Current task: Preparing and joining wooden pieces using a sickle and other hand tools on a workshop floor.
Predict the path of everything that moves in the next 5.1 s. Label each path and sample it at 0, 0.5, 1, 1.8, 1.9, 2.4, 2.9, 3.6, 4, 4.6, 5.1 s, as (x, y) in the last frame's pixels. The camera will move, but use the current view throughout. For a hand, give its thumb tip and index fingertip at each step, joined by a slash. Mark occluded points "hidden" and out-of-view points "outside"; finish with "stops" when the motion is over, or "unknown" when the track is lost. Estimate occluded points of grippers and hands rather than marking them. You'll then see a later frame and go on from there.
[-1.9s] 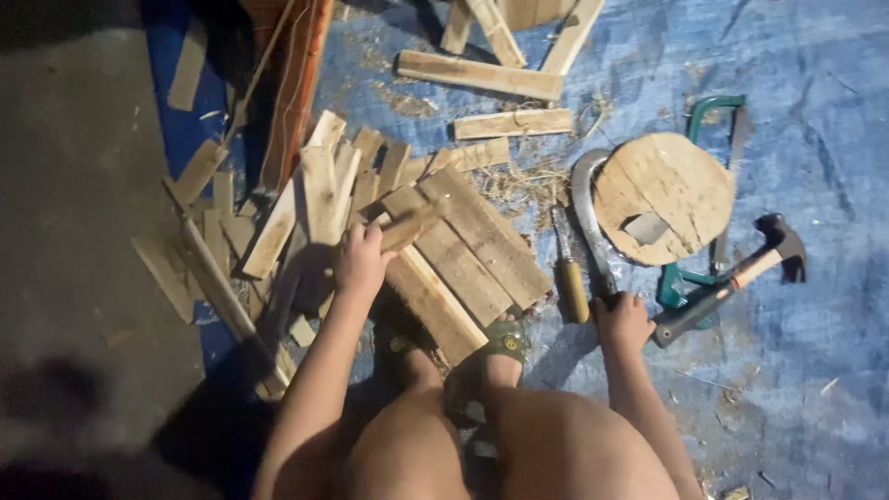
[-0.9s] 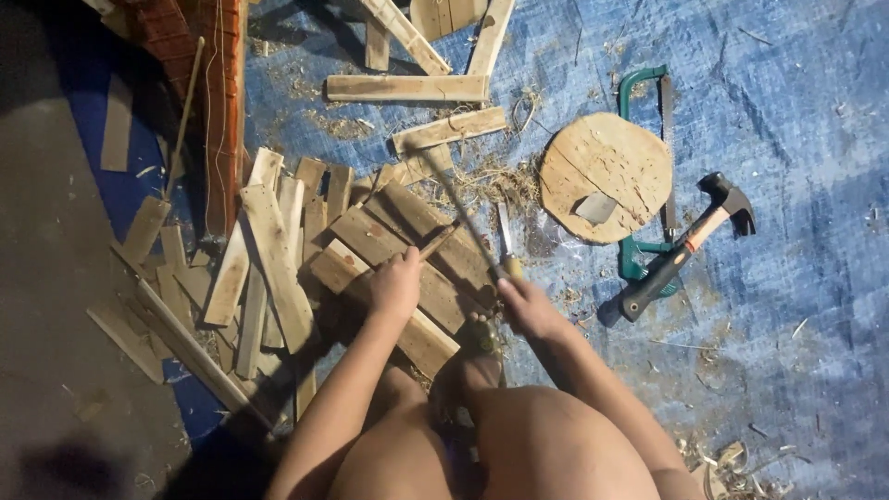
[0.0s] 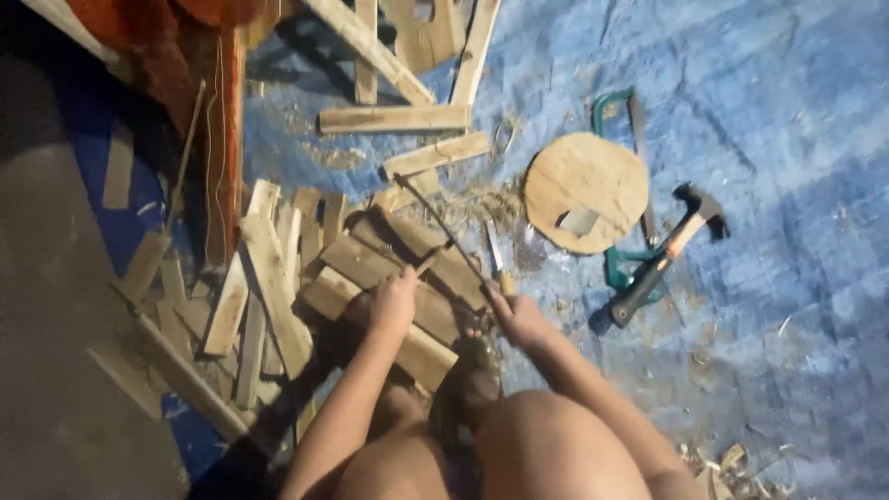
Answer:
curved sickle with dark handle: (467, 261) (483, 246) (468, 261) (478, 243) (471, 263) (471, 255) (467, 264) (477, 237) (465, 264) (468, 255) (482, 244)
right hand: (491, 290)/(496, 320) (500, 281)/(498, 292) (482, 289)/(490, 308) (493, 281)/(500, 289) (484, 288)/(487, 288) (485, 283)/(487, 302) (483, 290)/(489, 317) (497, 277)/(492, 291) (482, 290)/(486, 311) (481, 282)/(485, 303) (495, 275)/(492, 291)

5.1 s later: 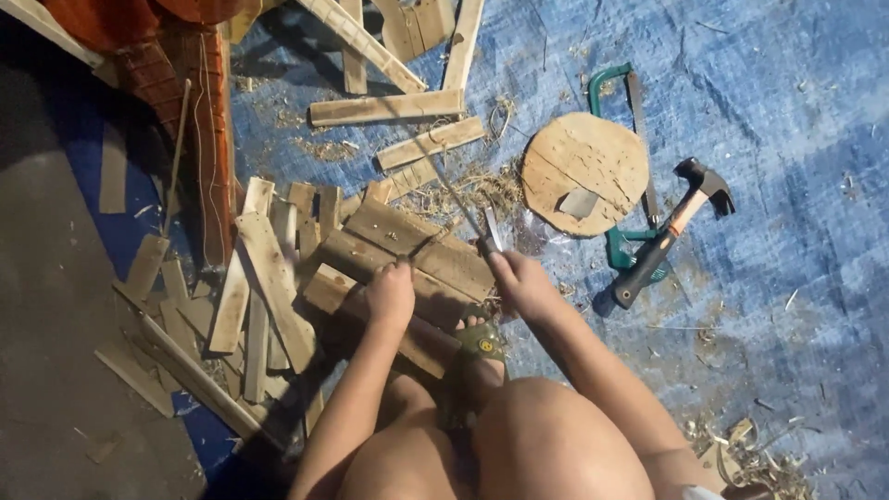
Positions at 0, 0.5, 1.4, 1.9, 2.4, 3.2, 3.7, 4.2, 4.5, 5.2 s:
curved sickle with dark handle: (475, 228) (469, 243) (463, 242) (474, 232) (475, 232) (478, 223) (459, 238) (462, 239) (465, 244) (464, 261)
right hand: (490, 258)/(488, 275) (481, 264)/(489, 294) (475, 272)/(489, 292) (480, 255)/(484, 273) (488, 254)/(488, 277) (495, 256)/(493, 264) (474, 264)/(485, 290) (480, 267)/(490, 288) (484, 269)/(490, 305) (482, 285)/(493, 310)

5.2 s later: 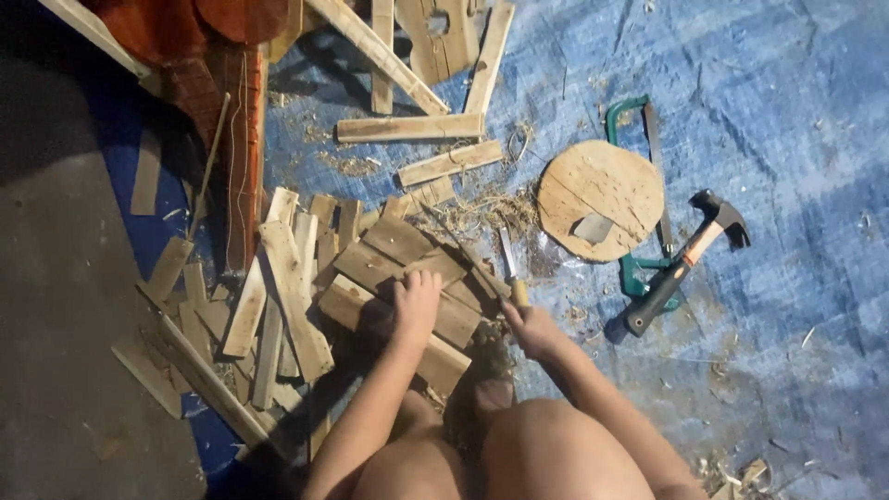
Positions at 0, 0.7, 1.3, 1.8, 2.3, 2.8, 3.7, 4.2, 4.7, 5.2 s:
curved sickle with dark handle: (485, 278) (486, 256) (481, 258) (507, 239) (480, 264) (489, 268) (483, 259) (487, 241) (498, 255) (492, 223)
small wooden slat: (439, 271) (437, 267) (441, 261) (436, 267) (439, 266) (443, 265) (441, 260) (431, 260) (440, 251) (440, 254)
right hand: (502, 304)/(510, 329) (496, 279)/(500, 298) (498, 282)/(504, 312) (519, 265)/(515, 278) (489, 289)/(504, 303) (485, 290)/(500, 299) (496, 284)/(511, 304) (504, 275)/(509, 300) (504, 271)/(512, 295) (514, 254)/(514, 277)

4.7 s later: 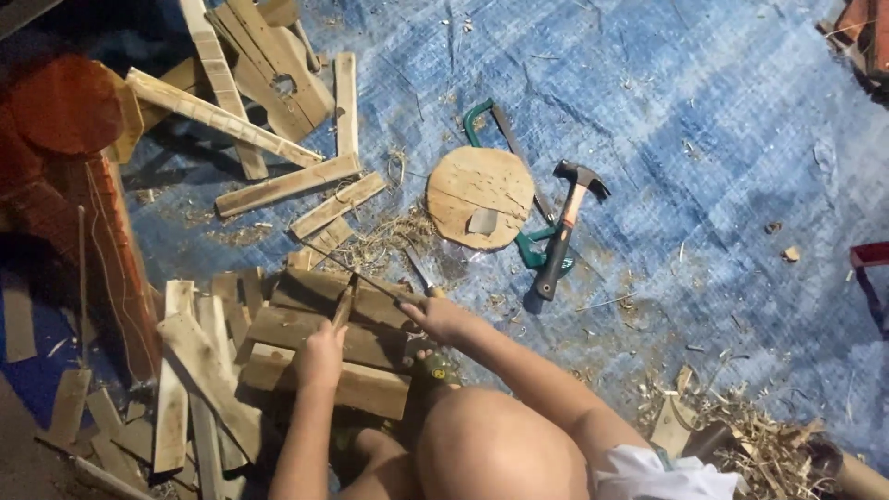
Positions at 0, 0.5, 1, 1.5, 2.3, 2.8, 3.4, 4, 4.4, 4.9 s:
curved sickle with dark handle: (389, 292) (371, 265) (384, 296) (390, 280) (383, 312) (390, 307) (379, 305) (380, 276) (376, 307) (375, 302)
small wooden slat: (342, 307) (343, 310) (344, 315) (347, 317) (349, 324) (348, 320) (345, 323) (346, 320) stops
right hand: (397, 305)/(416, 323) (399, 286)/(411, 306) (401, 311)/(411, 322) (411, 303)/(418, 322) (384, 322)/(407, 330) (406, 312)/(417, 340) (397, 325)/(419, 331) (392, 310)/(414, 306) (385, 327)/(409, 333) (393, 320)/(419, 335)

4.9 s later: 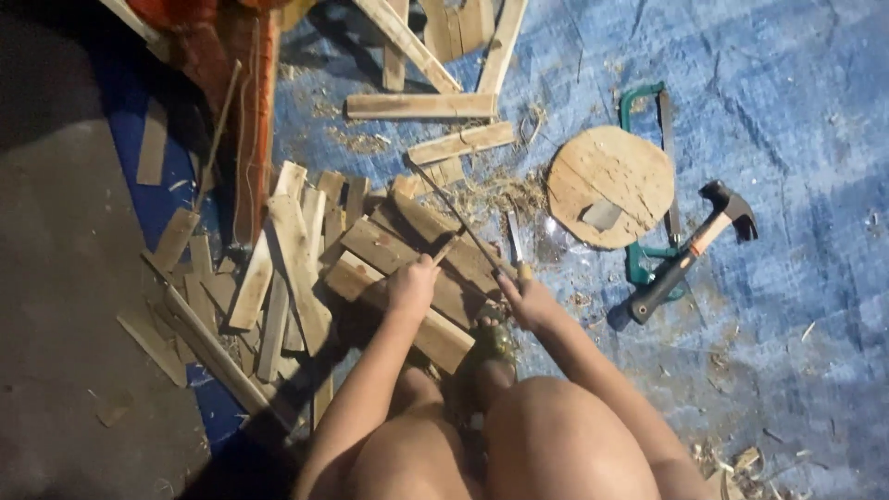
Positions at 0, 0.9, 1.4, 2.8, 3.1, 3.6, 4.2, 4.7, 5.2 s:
curved sickle with dark handle: (481, 249) (486, 249) (483, 255) (497, 248) (485, 250) (481, 249) (491, 251) (512, 247) (500, 228)
right hand: (495, 274)/(508, 297) (492, 274)/(503, 296) (496, 277)/(503, 306) (497, 266)/(506, 291) (495, 276)/(503, 295) (490, 275)/(499, 299) (493, 272)/(505, 290) (506, 264)/(512, 296) (510, 252)/(509, 287)

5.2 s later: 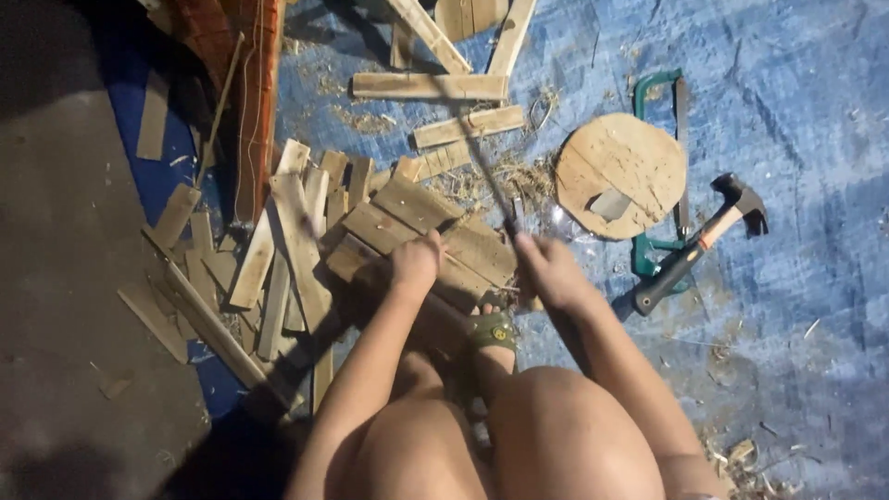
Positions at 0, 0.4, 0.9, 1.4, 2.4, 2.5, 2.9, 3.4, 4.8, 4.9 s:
curved sickle with dark handle: (506, 211) (490, 235) (495, 234) (511, 207) (483, 237) (485, 230) (490, 239) (506, 219) (479, 233) (485, 239)
right hand: (515, 237)/(513, 272) (497, 262)/(509, 287) (493, 254)/(501, 281) (522, 242)/(515, 261) (494, 265)/(504, 284) (496, 258)/(507, 275) (499, 262)/(509, 289) (515, 246)/(512, 253) (492, 259)/(503, 272) (486, 257)/(498, 276)

